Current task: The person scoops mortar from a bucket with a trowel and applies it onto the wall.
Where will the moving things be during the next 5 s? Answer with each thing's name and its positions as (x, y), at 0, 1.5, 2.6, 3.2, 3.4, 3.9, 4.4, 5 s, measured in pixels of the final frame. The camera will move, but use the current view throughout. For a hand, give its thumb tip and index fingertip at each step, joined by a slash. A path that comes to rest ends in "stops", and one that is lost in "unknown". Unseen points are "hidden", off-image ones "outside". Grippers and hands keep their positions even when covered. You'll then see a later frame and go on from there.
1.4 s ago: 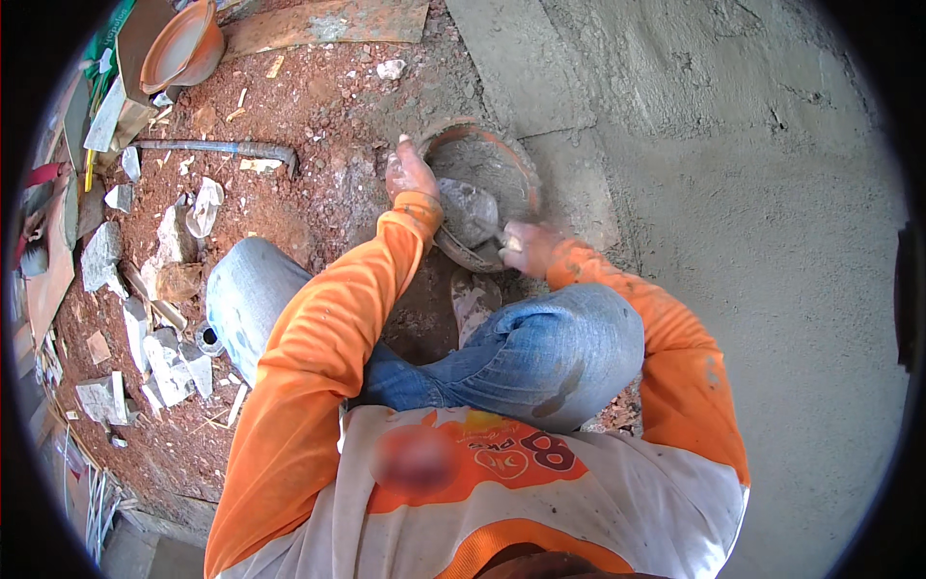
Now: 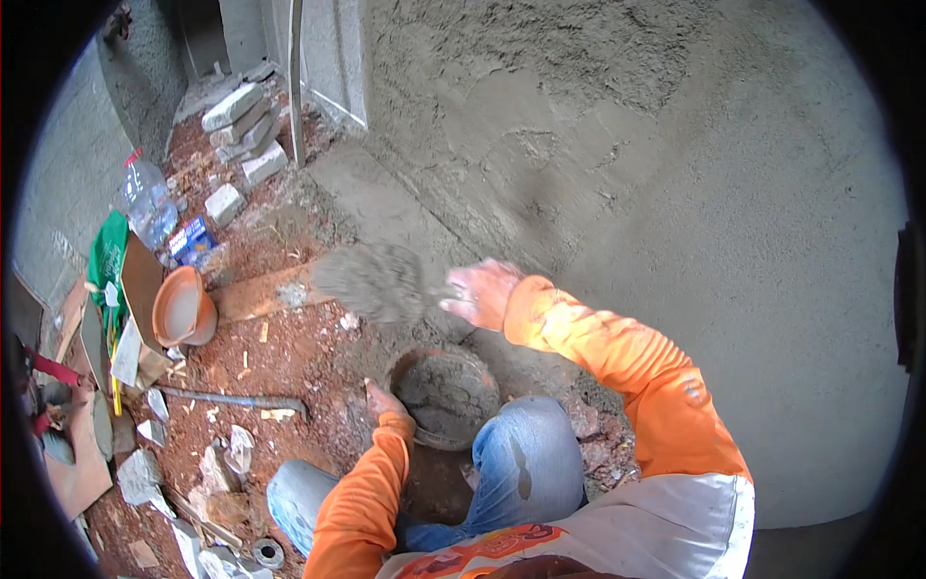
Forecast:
trowel with wooden handle: (379, 285) (459, 386) (483, 368) (471, 397) (475, 391) (411, 350) (564, 293) (467, 402)
left hand: (365, 378)/(375, 384) (362, 373)/(376, 380) (376, 368)/(385, 376) (368, 377)/(380, 385) (367, 372)/(378, 380) (365, 378)/(375, 382) (376, 363)/(386, 374) (405, 360)/(394, 386)
right hand: (449, 309)/(457, 295) (510, 398)/(514, 390) (525, 367)/(525, 359) (511, 408)/(514, 396) (513, 396)/(520, 387) (501, 324)/(497, 318) (579, 303)/(573, 303) (514, 386)/(506, 382)

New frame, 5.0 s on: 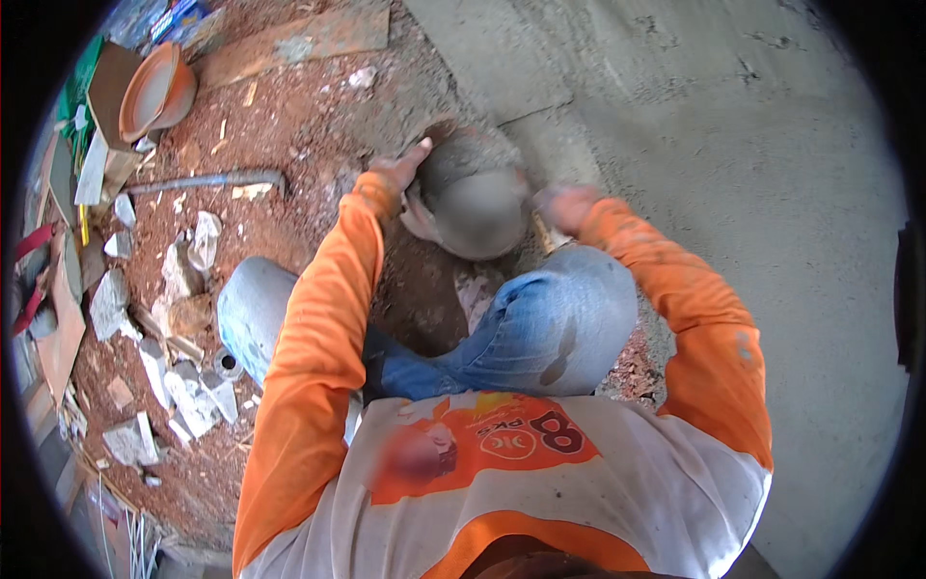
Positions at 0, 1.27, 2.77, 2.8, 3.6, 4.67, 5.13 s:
mortar bucket: (467, 188) (310, 356) (651, 566) (650, 554) (298, 515) hidden (263, 92)
trowel with wooden handle: (489, 207) hidden (833, 508) hidden hidden hidden hidden
left hand: (430, 138)/(405, 167) (259, 442)/(239, 419) outside outside outside/(152, 521) unknown

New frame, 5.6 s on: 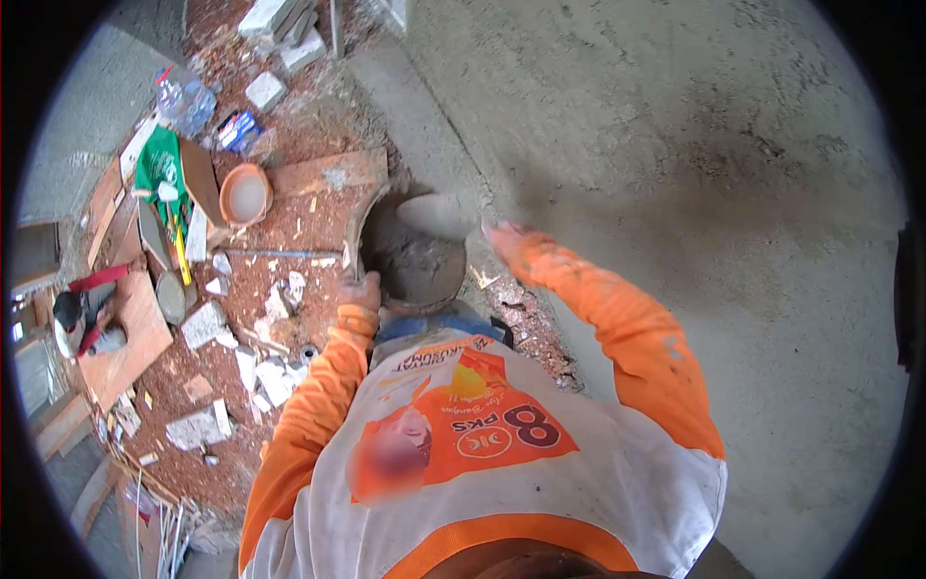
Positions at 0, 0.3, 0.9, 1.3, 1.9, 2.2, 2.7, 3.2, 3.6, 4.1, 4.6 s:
mortar bucket: (409, 249) (419, 254) (394, 245) (369, 245) (383, 243) (386, 237) (336, 201) (289, 206) (313, 193) (369, 183) (354, 169)
trowel with wooden handle: (443, 217) (423, 282) (421, 233) (363, 258) (427, 207) (397, 264) (360, 201) (355, 145) (473, 100) (375, 220) (371, 148)
left hand: (380, 271)/(361, 276) (388, 281)/(369, 275) (366, 269)/(351, 272) (343, 289)/(334, 291) (351, 270)/(340, 269) (358, 256)/(347, 256) (304, 226)/(298, 220) (262, 224)/(261, 224) (282, 216)/(276, 217) (337, 199)/(324, 193) (320, 191)/(313, 199)
right hand: (495, 239)/(494, 231) (467, 291)/(461, 285) (454, 258)/(466, 249) (425, 256)/(431, 258) (490, 219)/(485, 208) (431, 272)/(426, 267) (392, 229)/(404, 221) (419, 152)/(420, 159) (475, 145)/(478, 140) (406, 232)/(401, 223) (406, 179)/(416, 169)

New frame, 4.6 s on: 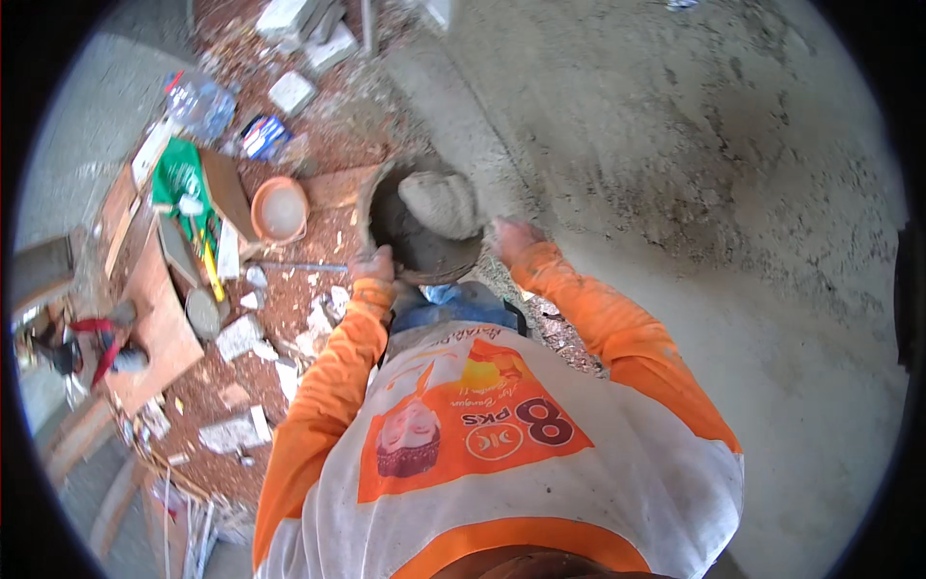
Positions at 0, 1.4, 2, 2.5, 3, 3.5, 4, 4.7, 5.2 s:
mortar bucket: (421, 221) (338, 163) (320, 210) (294, 282) (282, 289) (264, 296) (271, 231) (309, 167) (336, 150)
trowel with wooden handle: (444, 206) (327, 197) (338, 206) (279, 229) (278, 234) (248, 262) (310, 215) (293, 136) (339, 118)
left hand: (387, 248)/(377, 253) (297, 184)/(289, 169) (294, 244)/(291, 245) (298, 311)/(301, 318) (286, 311)/(285, 318) (270, 324)/(271, 328) (256, 273)/(257, 272) (275, 208)/(278, 217) (296, 183)/(293, 180)
right hand: (486, 243)/(493, 230) (345, 235)/(348, 218) (388, 199)/(381, 191) (307, 216)/(312, 213) (290, 221)/(296, 214) (264, 235)/(263, 232) (326, 212)/(328, 214) (345, 130)/(345, 129) (381, 120)/(377, 112)

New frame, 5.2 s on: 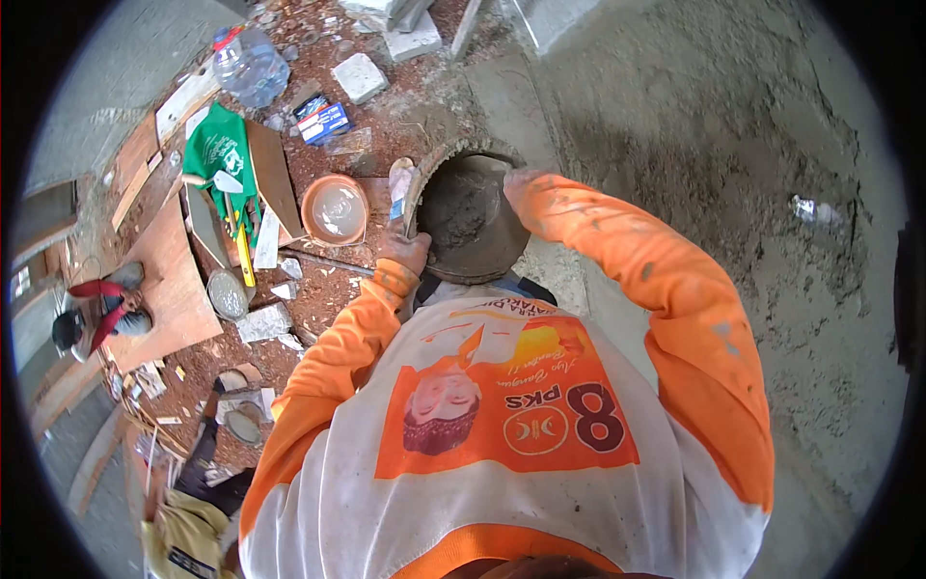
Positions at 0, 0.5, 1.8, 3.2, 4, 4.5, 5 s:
mortar bucket: (469, 211) (454, 210) (452, 243) (446, 214) (451, 168) (461, 146) (481, 122)
trowel with wooden handle: (480, 179) (455, 231) (471, 195) (484, 199) (475, 166) (454, 166) (516, 120)
left hand: (419, 235)/(413, 227) (398, 243)/(396, 240) (404, 234)/(391, 210) (402, 241)/(390, 243) (407, 167)/(402, 152) (415, 120)/(416, 98) (420, 123)/(414, 116)
right hand: (529, 204)/(522, 188) (480, 249)/(465, 258) (512, 224)/(508, 203) (519, 240)/(518, 228) (496, 211)/(499, 200) (470, 220)/(478, 217) (537, 167)/(551, 170)

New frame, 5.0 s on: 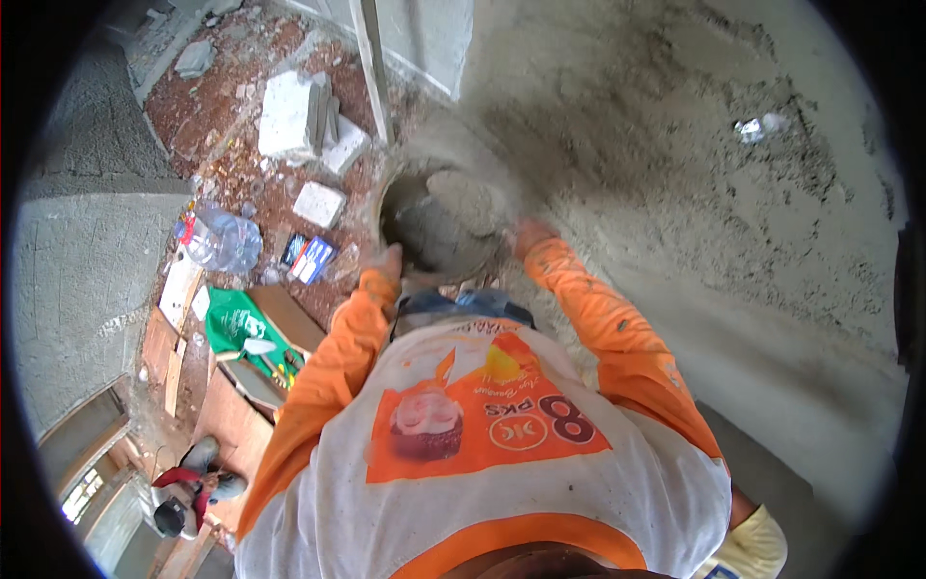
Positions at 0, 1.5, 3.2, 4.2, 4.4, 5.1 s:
mortar bucket: (440, 220) (448, 253) (338, 226) (448, 216) (459, 236) (458, 226)
trowel with wooden handle: (467, 203) (469, 261) (523, 33) (457, 206) (474, 215) (472, 216)
left hand: (393, 250)/(385, 245) (417, 282)/(400, 278) (311, 250)/(308, 246) (399, 232)/(379, 227) (423, 252)/(400, 239) (420, 253)/(402, 252)
right hand: (506, 235)/(518, 227) (521, 269)/(517, 259) (551, 51)/(567, 55) (510, 229)/(507, 224) (504, 247)/(500, 237) (515, 251)/(522, 237)

